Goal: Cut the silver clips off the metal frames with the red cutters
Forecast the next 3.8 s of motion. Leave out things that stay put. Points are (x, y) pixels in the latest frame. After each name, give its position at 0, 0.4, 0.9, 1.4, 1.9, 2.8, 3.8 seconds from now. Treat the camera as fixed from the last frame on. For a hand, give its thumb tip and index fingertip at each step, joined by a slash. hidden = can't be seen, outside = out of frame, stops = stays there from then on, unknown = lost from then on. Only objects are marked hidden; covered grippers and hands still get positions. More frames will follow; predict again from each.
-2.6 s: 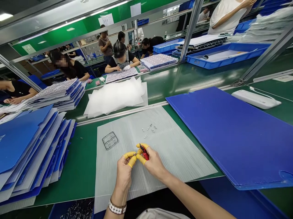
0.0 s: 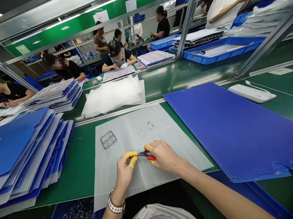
red-handled cutters: (148, 156) (147, 157) (151, 152) (161, 142) (148, 140) (112, 133) (121, 155)
small silver clip: (138, 155) (137, 156) (138, 154) (145, 127) hidden hidden hidden
square metal frame with clips: (108, 140) (108, 140) (108, 140) (108, 140) (108, 140) (106, 141) (106, 157)
left hand: (137, 156)/(137, 155) (137, 157)/(138, 155) (137, 155)/(136, 153) (145, 129)/(145, 127) (115, 162)/(115, 153) (99, 150)/(96, 146) (88, 154)/(104, 142)
right hand: (151, 156)/(149, 154) (152, 157)/(148, 155) (152, 154)/(150, 152) (157, 145)/(155, 142) (146, 144)/(147, 145) (115, 137)/(113, 135) (122, 156)/(119, 154)

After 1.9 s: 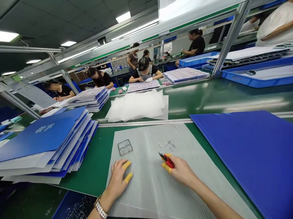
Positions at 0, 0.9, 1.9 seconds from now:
red-handled cutters: (168, 161) (129, 141) (136, 166)
square metal frame with clips: (125, 147) (122, 147) (122, 162)
left hand: (129, 171)/(130, 162) (116, 154)/(113, 149) (108, 154)/(123, 148)
right hand: (165, 164)/(166, 165) (132, 146)/(130, 144) (138, 167)/(135, 164)

